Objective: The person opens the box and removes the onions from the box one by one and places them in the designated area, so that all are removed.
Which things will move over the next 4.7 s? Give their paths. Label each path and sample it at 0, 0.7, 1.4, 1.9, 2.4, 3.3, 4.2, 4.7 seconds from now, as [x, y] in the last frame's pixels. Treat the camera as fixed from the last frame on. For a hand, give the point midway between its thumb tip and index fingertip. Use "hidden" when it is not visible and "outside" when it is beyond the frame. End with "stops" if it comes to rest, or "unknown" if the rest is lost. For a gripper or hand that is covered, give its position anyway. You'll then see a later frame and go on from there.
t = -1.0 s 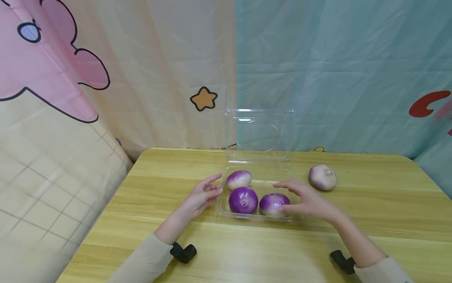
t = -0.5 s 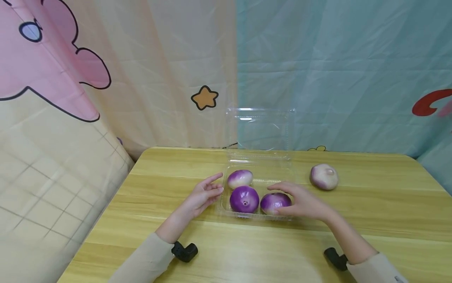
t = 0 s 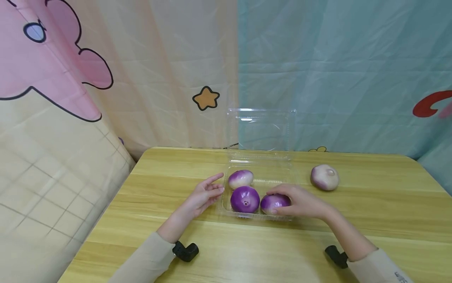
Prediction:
oblong purple and white onion: [275, 204] [273, 203] [274, 199] [277, 197] [281, 195] [292, 190] [308, 187] [322, 187]
right hand: [269, 204] [266, 201] [268, 198] [271, 197] [275, 195] [286, 189] [304, 188] [318, 186]

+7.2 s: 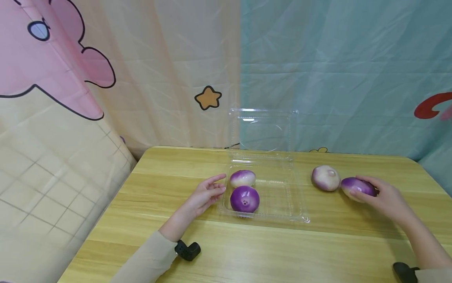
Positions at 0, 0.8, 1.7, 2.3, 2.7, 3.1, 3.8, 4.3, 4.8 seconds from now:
oblong purple and white onion: [358, 189] [357, 183] stops
right hand: [355, 185] [353, 177] [354, 173] [354, 168] [343, 169] [328, 172] [309, 180] [291, 183] [273, 189]

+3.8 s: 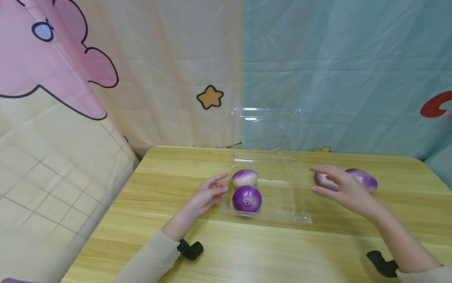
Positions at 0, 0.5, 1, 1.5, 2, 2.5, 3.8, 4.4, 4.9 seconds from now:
right hand: [311, 180] [293, 183] [275, 189] [257, 194] [249, 196] [246, 196] [247, 196] [252, 195] [254, 192]

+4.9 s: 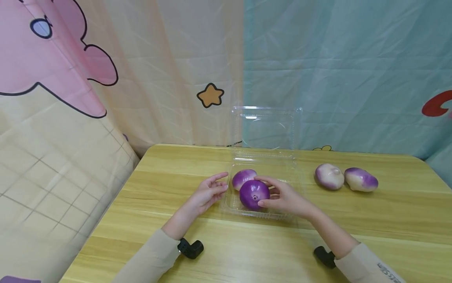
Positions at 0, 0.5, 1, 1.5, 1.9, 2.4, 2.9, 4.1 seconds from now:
round deep purple onion: [254, 195] [256, 194] [263, 194] [271, 193] [277, 194] [283, 194] [293, 194] [317, 194]
right hand: [255, 192] [257, 191] [264, 191] [274, 190] [280, 191] [286, 190] [297, 190] [323, 191]

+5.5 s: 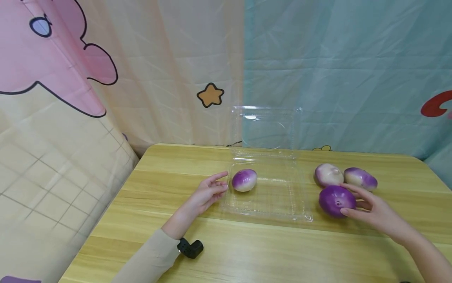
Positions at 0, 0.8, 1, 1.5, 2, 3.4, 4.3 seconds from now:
right hand: [343, 197] [346, 196] [345, 195] [346, 193] [347, 193] [354, 190] [350, 181]

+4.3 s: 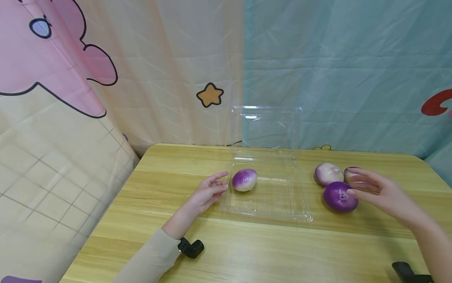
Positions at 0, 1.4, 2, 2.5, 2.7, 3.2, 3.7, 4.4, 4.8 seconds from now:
right hand: [350, 180] [311, 180] [295, 179] [284, 179] [277, 179] [264, 180] [256, 181] [249, 179] [246, 177]

